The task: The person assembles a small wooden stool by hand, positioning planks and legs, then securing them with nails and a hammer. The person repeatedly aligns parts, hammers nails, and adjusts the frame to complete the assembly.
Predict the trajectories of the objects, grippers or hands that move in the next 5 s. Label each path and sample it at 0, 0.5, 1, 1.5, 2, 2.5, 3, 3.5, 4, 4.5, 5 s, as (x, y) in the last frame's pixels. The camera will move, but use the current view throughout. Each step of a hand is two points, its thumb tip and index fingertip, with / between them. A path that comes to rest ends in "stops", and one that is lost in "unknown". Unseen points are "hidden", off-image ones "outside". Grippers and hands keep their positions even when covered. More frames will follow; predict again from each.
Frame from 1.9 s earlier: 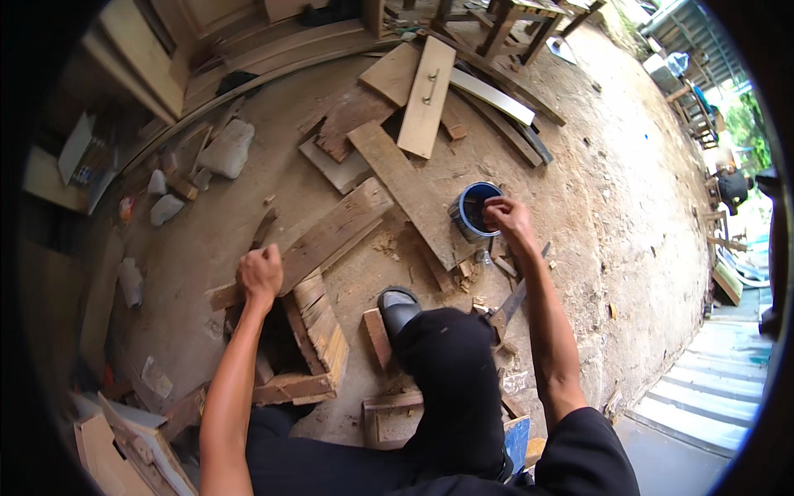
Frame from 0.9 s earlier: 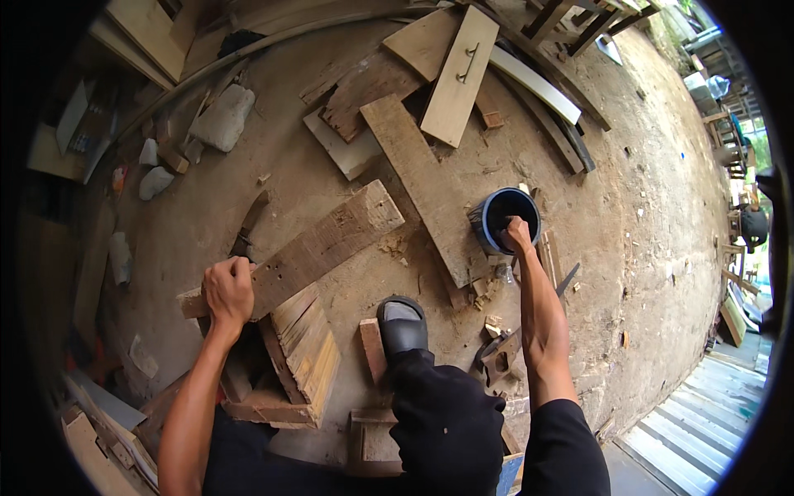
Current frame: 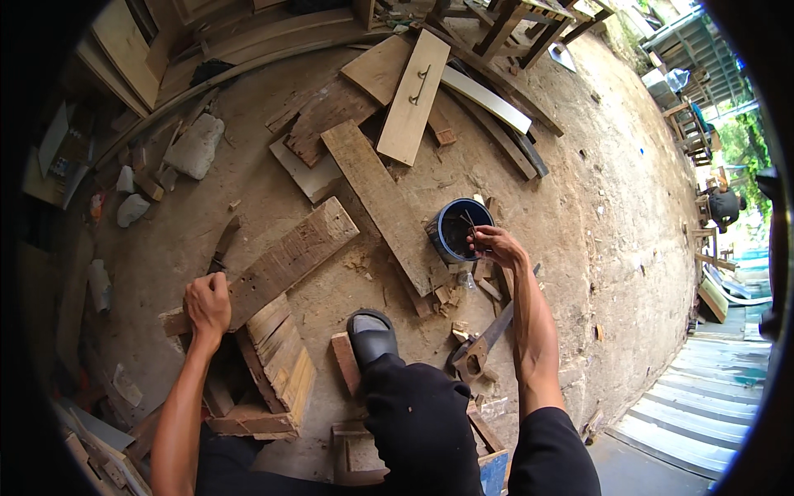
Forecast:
weathered plank with nail holes: (289, 260) (291, 260) (291, 261) (292, 265) (291, 260) (290, 264) (297, 259) (290, 267) (302, 253) (295, 244) (295, 245)
thin metal nail: (470, 223) (472, 222) (471, 224) (470, 226) (469, 227) (424, 230) (350, 236) (243, 247) (288, 307) (278, 294) (280, 293)
left hand: (217, 273)/(215, 288) (218, 275)/(215, 290) (216, 276)/(221, 288) (220, 275)/(221, 291) (219, 273)/(218, 288) (224, 271)/(226, 286) (231, 266)/(237, 284) (237, 259)/(242, 268) (229, 258)/(235, 265) (221, 256)/(223, 269) (221, 257)/(225, 268)
right hand: (477, 231)/(471, 230) (474, 224)/(467, 225) (469, 229)/(468, 230) (462, 229)/(466, 222) (479, 223)/(470, 217) (478, 231)/(481, 218) (394, 196)/(393, 194) (242, 244)/(251, 243) (286, 314)/(290, 306) (277, 291)/(277, 287) (277, 295)/(278, 291)

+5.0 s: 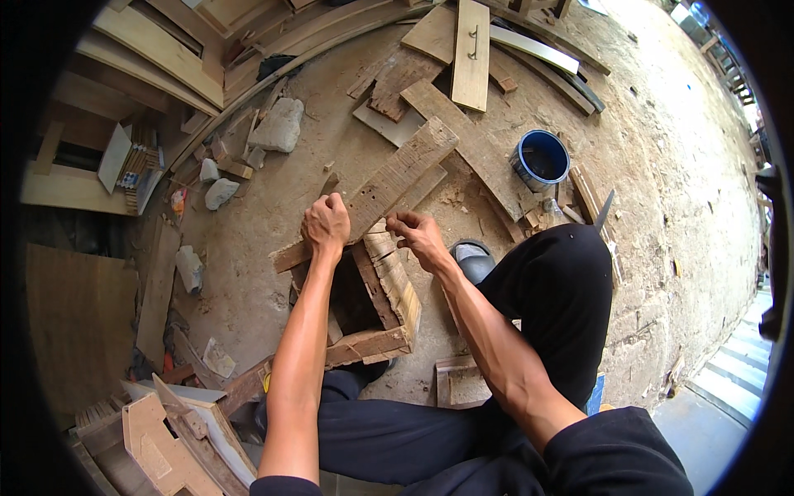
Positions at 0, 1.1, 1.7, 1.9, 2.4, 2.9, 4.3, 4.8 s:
claw hammer with wooden handle: hidden hidden (559, 272) (545, 264) hidden hidden (499, 226) (363, 180)
hand saw: (604, 211) (593, 240) (581, 245) stops
weathered plank with nail holes: (398, 177) (388, 181) (393, 182) (395, 182) (397, 186) (414, 166) (399, 183) (407, 172)
thin metal nail: (388, 221) hidden hidden hidden (446, 203) (344, 186) (343, 199) hidden
right hand: (387, 220)/(386, 221) (546, 273)/(546, 270) (542, 277)/(541, 279) (535, 269)/(535, 273) (449, 205)/(447, 209) (350, 186)/(349, 181) (488, 250)/(494, 246) (363, 215)/(383, 187)

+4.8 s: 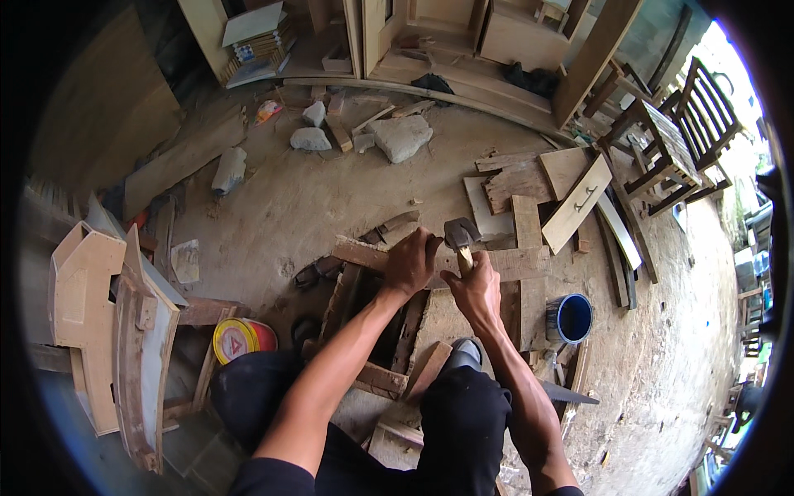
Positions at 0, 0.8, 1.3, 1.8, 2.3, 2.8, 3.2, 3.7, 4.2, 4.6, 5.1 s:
claw hammer with wooden handle: (463, 246) (446, 245) (438, 245) (429, 248) (435, 241) (462, 268) (449, 271) (447, 262) (457, 274) (461, 273) (445, 278)
left hand: (438, 239)/(428, 239) (424, 243)/(417, 247) (411, 261)/(409, 258) (419, 271)/(418, 267) (423, 270)/(422, 268) stops
right hand: (444, 271)/(470, 262) (434, 272)/(470, 263) (428, 272)/(464, 264) (432, 267)/(456, 261) (437, 268)/(456, 259) (453, 292)/(468, 280) (443, 295)/(458, 282) (442, 292)/(458, 278) (446, 297)/(459, 277) stops

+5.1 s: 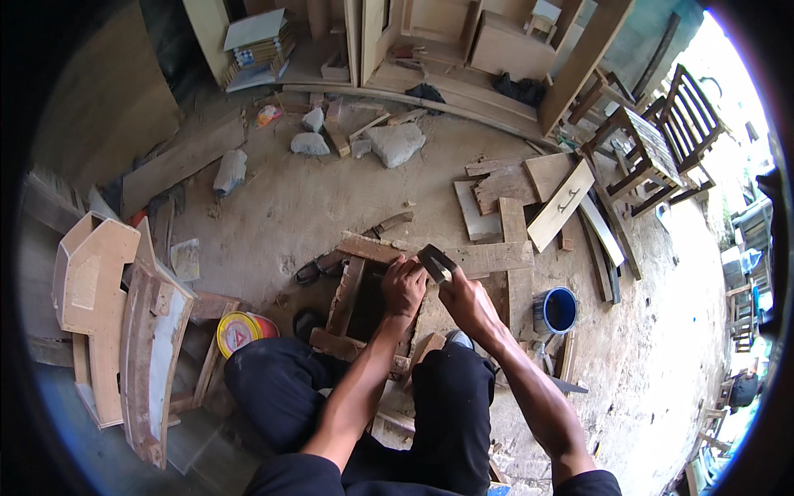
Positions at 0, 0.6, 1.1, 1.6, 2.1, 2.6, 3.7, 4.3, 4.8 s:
claw hammer with wooden handle: (440, 268) (549, 200) (571, 229) (551, 239) (541, 231) (536, 230) (455, 269) (466, 256) (485, 241)
weathered plank with nail holes: (478, 259) (475, 252) (485, 241) (489, 240) (483, 249) (480, 251) (477, 249) (486, 250) (448, 258)
left hand: (423, 266)/(421, 262) (426, 268)/(421, 263) (423, 278)/(425, 255) (424, 279)/(425, 256) (430, 290)/(426, 257) (431, 295)/(428, 255) (438, 285)/(429, 249) stops
right hand: (442, 286)/(450, 268) (527, 211)/(527, 219) (554, 237)/(557, 247) (534, 253)/(542, 257) (533, 253)/(539, 247) (534, 253)/(540, 246) (447, 282)/(455, 273) (452, 276)/(462, 268) (460, 271)/(470, 265)

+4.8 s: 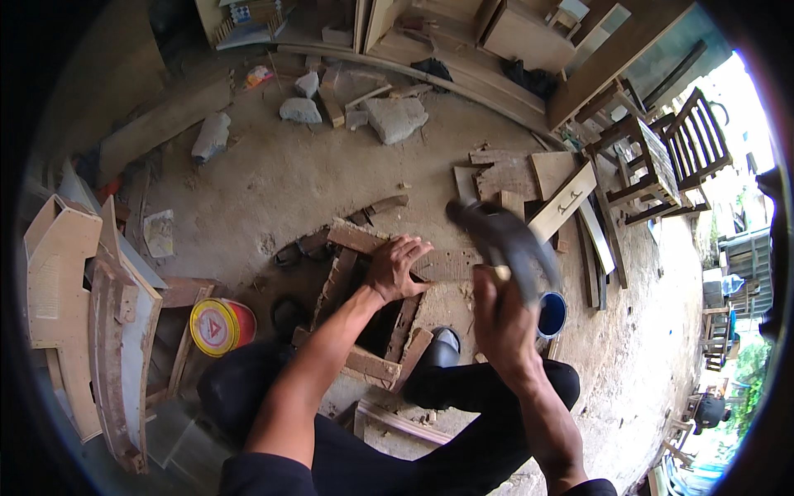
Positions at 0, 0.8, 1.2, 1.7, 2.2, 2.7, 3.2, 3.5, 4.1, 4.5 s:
claw hammer with wooden handle: (502, 254) (486, 247) (496, 245) (499, 247) (495, 246) (505, 258) (557, 331) (514, 348) stops
weathered plank with nail holes: (457, 265) (456, 264) (457, 262) (456, 260) (450, 263) (458, 259) (470, 250) (476, 250) stops
left hand: (433, 282)/(427, 247) (436, 279)/(430, 244) (436, 277)/(433, 241) (420, 277)/(431, 241) (414, 272)/(427, 244) (411, 266)/(424, 242) (446, 272)/(445, 233) (449, 271)/(443, 236) (452, 268)/(446, 237) (453, 269)/(448, 240)
right hand: (472, 285)/(482, 279) (465, 272)/(473, 275) (481, 267)/(484, 272) (488, 263)/(492, 269) (475, 268)/(479, 274) (495, 265)/(491, 296) (534, 343)/(533, 348) (497, 358)/(502, 359) (524, 342)/(530, 337) (534, 316)/(533, 318)

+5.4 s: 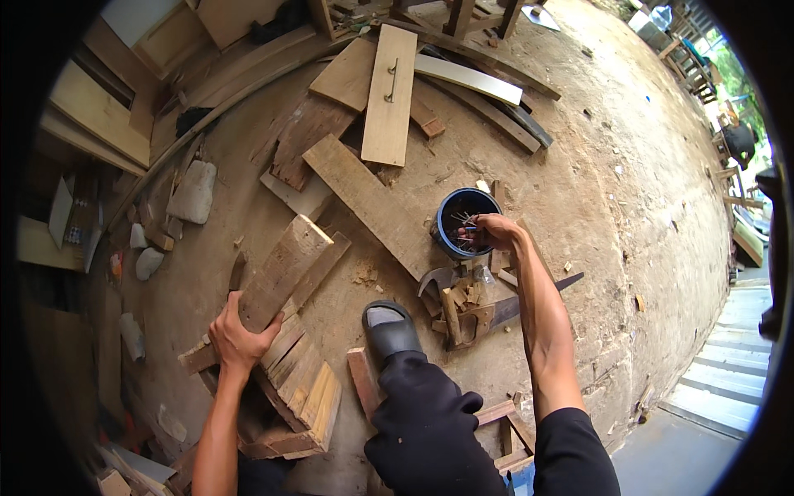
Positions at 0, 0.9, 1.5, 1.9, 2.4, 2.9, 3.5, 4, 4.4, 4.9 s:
claw hammer with wooden handle: (447, 301) (447, 301) (447, 301) (447, 301) (447, 301) (447, 301) (447, 301) (452, 281) (470, 240) hidden
thin metal nail: (465, 223) (464, 210) (474, 219) (476, 227) (474, 214) (390, 281) (243, 394) (275, 398) (298, 420) (305, 418)
left hand: (277, 315)/(248, 295) (277, 314)/(249, 295) (280, 314)/(249, 292) (279, 312)/(250, 293) (283, 313)/(250, 290) (260, 313)/(245, 291) (245, 405)/(250, 402) (279, 411)/(280, 409) (289, 427)/(287, 423) (300, 420)/(298, 419)
right hand: (472, 222)/(464, 222) (478, 210)/(463, 216) (478, 212)/(470, 214) (486, 208)/(469, 210) (485, 201)/(472, 205) (364, 276)/(349, 270) (349, 246)/(343, 243) (451, 312)/(468, 288) (486, 262)/(491, 259) (252, 466)/(250, 441)

